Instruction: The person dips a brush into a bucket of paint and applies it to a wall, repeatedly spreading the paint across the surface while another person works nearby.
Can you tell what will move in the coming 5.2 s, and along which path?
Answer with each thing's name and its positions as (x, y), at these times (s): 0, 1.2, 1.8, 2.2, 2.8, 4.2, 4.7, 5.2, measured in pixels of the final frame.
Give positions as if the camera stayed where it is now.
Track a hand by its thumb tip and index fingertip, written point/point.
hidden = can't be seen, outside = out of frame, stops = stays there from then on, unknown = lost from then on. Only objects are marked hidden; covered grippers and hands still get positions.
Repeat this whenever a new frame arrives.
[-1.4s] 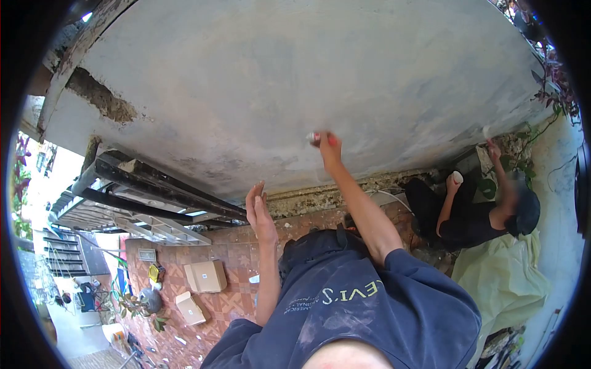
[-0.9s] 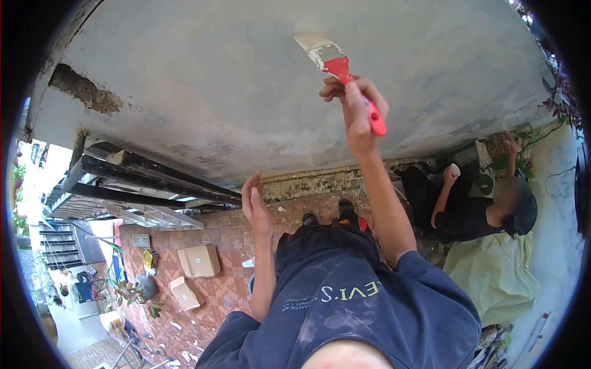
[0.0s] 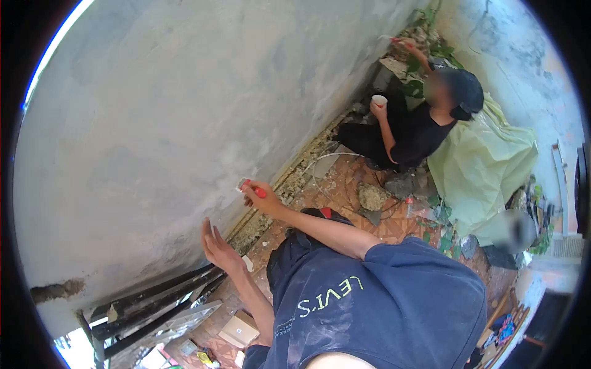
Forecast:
red-handled paintbrush: (248, 186) (208, 186) (223, 192) (230, 185) (212, 172) (240, 202) (227, 209) (240, 207)
left hand: (206, 237)/(205, 223) (171, 262)/(168, 253) (167, 255)/(167, 246) (172, 262)/(171, 252) (179, 244)/(178, 235) (176, 258)/(175, 248) unknown
right hand: (244, 188)/(243, 193) (207, 184)/(209, 190) (232, 194)/(232, 199) (232, 183)/(234, 190) (225, 185)/(227, 190) (243, 195)/(244, 200) (231, 205)/(233, 209) (241, 210)/(242, 209)

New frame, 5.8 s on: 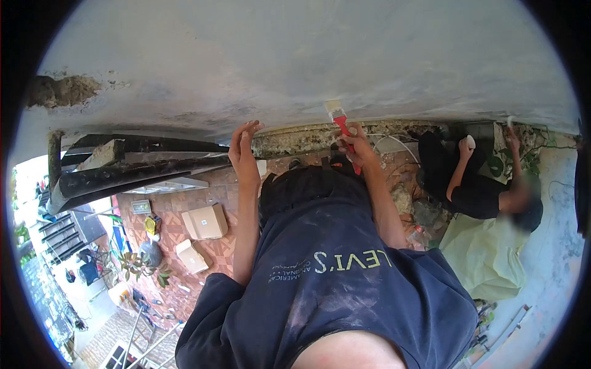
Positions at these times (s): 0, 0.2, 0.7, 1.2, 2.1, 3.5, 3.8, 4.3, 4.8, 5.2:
red-handled paintbrush: (340, 121) (344, 122) (351, 102) (358, 97) (349, 101) (335, 105) (362, 76) outside (326, 120) (329, 94)
left hand: (245, 133)/(251, 123) (256, 130)/(263, 121) (270, 129)/(276, 119) (274, 123)/(282, 114) (267, 131)/(275, 122) (254, 142)/(262, 133) (258, 138)/(266, 129) (256, 139)/(263, 130) (245, 138)/(252, 128) (260, 124)/(269, 115)
right hand: (344, 133)/(343, 131) (346, 131)/(346, 133) (355, 111)/(357, 125) (360, 111)/(357, 125) (354, 105)/(355, 120) (340, 111)/(340, 129) (373, 89)/(372, 123) (469, 42)/(430, 85) (330, 127)/(328, 138) (333, 101)/(325, 125)

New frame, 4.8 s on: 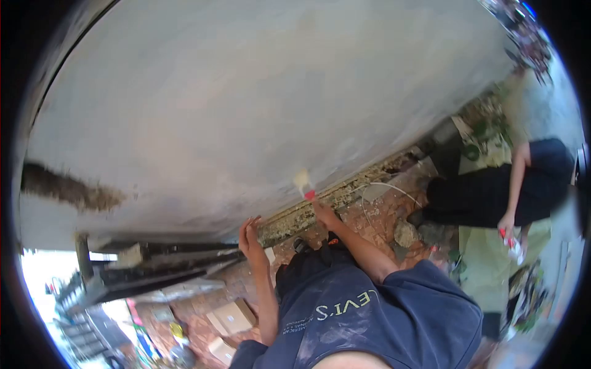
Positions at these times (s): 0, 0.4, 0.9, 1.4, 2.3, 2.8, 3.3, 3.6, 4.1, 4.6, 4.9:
red-handled paintbrush: (308, 193) (301, 172) (300, 105) (306, 189) (308, 53) (306, 208) (288, 154) (326, 106) (301, 202) (303, 175) (312, 199)
left hand: (249, 227)/(252, 218) (258, 212)/(262, 204) (252, 216)/(257, 208) (243, 225)/(246, 217) (247, 227)/(250, 218) (242, 229)/(245, 220) (240, 229)/(244, 221) (240, 232)/(244, 223) (236, 239)/(240, 230) (248, 257)/(247, 248) (285, 277)/(280, 269)
right hand: (313, 198)/(315, 207) (305, 177)/(306, 197) (311, 124)/(314, 151) (311, 194)/(312, 208) (319, 92)/(315, 136) (307, 209)/(315, 217) (308, 165)/(324, 178) (316, 143)/(322, 149) (307, 210)/(313, 220) (307, 181)/(313, 193) (315, 195)/(328, 198)

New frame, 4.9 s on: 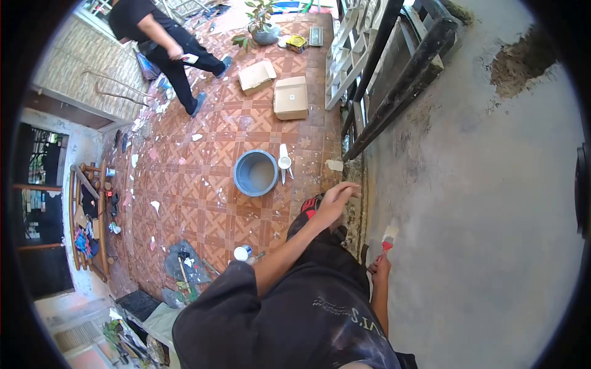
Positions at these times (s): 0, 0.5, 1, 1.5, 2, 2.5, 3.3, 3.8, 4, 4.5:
red-handled paintbrush: (387, 244) (358, 194) (303, 155) (290, 150) (286, 159) stops
left hand: (351, 189)/(358, 187) (273, 200)/(276, 189) (206, 167)/(211, 162) (222, 175)/(225, 174) (239, 187)/(242, 187) (238, 192)/(241, 194) (241, 193)/(243, 195) unknown
right hand: (388, 248)/(380, 258) (355, 207)/(353, 214) (303, 164)/(307, 169) (290, 153)/(294, 158) (287, 161)/(291, 165) (286, 164)/(288, 169) stops

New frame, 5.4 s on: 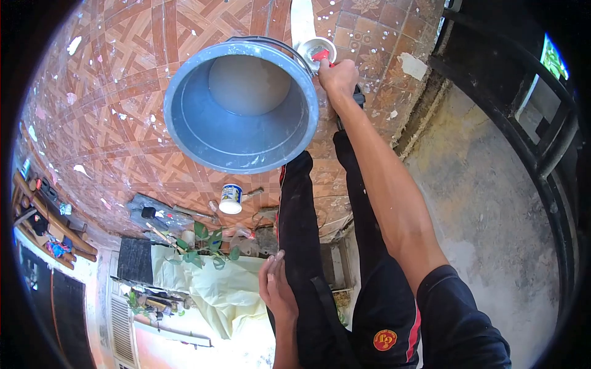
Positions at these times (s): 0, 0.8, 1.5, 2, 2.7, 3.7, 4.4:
left hand: (270, 274)/(271, 256) (270, 274)/(270, 256) (265, 275)/(268, 258) (264, 276)/(269, 259) (265, 275)/(272, 257) (287, 255)/(291, 236) (288, 255)/(291, 237)
right hand: (323, 62)/(333, 71) (326, 65)/(332, 75) (333, 71)/(338, 80) (330, 69)/(334, 80) (329, 69)/(335, 80) (333, 73)/(339, 77) (332, 75)/(340, 80)

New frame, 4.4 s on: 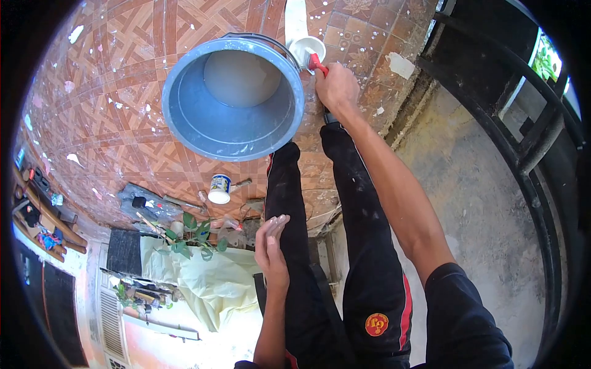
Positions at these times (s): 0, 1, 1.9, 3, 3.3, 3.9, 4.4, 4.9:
red-handled paintbrush: (313, 59) (323, 68) (325, 69) (393, 144) outside outside outside outside
left hand: (271, 235)/(275, 218) (266, 238)/(271, 221) (261, 237)/(265, 220) (276, 292)/(278, 263) outside outside outside outside
right hand: (319, 71)/(326, 76) (329, 81)/(335, 85) (336, 83)/(340, 82) (412, 174)/(407, 162) outside outside outside outside

